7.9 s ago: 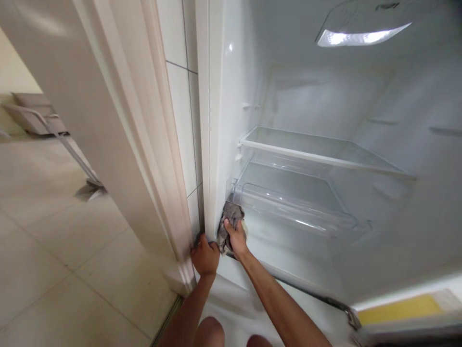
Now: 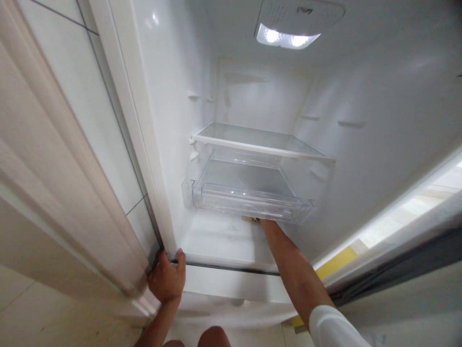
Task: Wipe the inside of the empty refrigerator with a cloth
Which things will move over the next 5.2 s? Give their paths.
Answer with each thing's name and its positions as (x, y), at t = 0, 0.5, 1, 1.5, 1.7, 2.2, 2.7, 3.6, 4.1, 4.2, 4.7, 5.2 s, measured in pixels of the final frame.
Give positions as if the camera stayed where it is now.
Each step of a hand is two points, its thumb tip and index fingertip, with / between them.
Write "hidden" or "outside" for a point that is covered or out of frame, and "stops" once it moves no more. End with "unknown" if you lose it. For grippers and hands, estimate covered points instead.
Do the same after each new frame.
gray and cream patterned cloth: hidden (238, 222) (235, 222) (235, 224) (235, 223) (236, 223) (235, 224) (234, 226) (233, 230) (233, 228) (234, 231) (218, 256)

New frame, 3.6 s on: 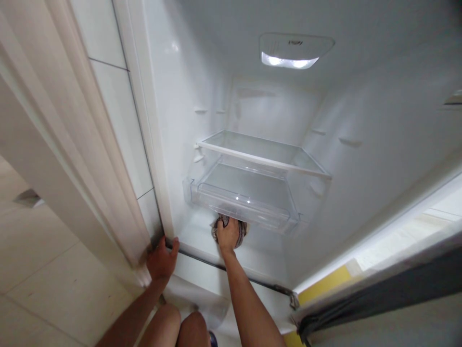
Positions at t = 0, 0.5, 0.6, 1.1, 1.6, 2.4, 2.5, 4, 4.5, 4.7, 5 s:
gray and cream patterned cloth: (230, 229) (227, 232) (228, 231) (228, 234) (206, 252) (271, 275) (277, 272) (266, 242) (249, 233) (241, 230) (221, 222)
right hand: (223, 221)/(226, 216) (221, 223)/(226, 215) (221, 224)/(226, 216) (221, 226)/(228, 219) (215, 244)/(215, 240) (280, 267)/(286, 264) (280, 260)/(291, 259) (255, 223)/(256, 222) unknown

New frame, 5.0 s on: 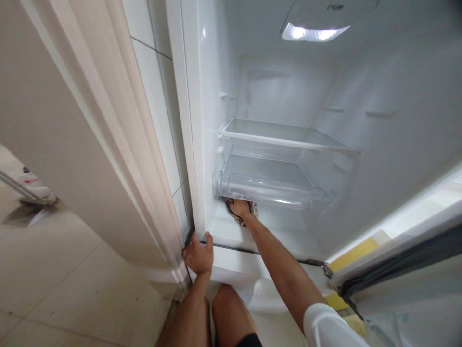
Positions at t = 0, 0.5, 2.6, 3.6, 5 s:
gray and cream patterned cloth: (243, 210) (231, 224) (261, 167) hidden hidden
left hand: (205, 233)/(194, 233) (204, 232)/(193, 233) (197, 245)/(191, 243) (198, 240)/(194, 241) (200, 240)/(197, 241)
right hand: (229, 202)/(227, 198) (221, 224)/(218, 217) (254, 214)/(249, 204) unknown

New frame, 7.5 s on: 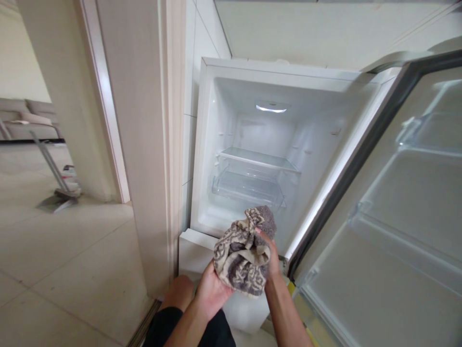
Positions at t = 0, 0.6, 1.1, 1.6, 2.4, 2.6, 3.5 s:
gray and cream patterned cloth: (244, 253) (230, 231) (214, 220) (233, 221) (230, 207) (222, 206) (189, 230)
left hand: (225, 254)/(239, 254) (222, 251)/(224, 232) (219, 220)/(208, 215) (225, 224)/(222, 205) (230, 215)/(217, 204) unknown

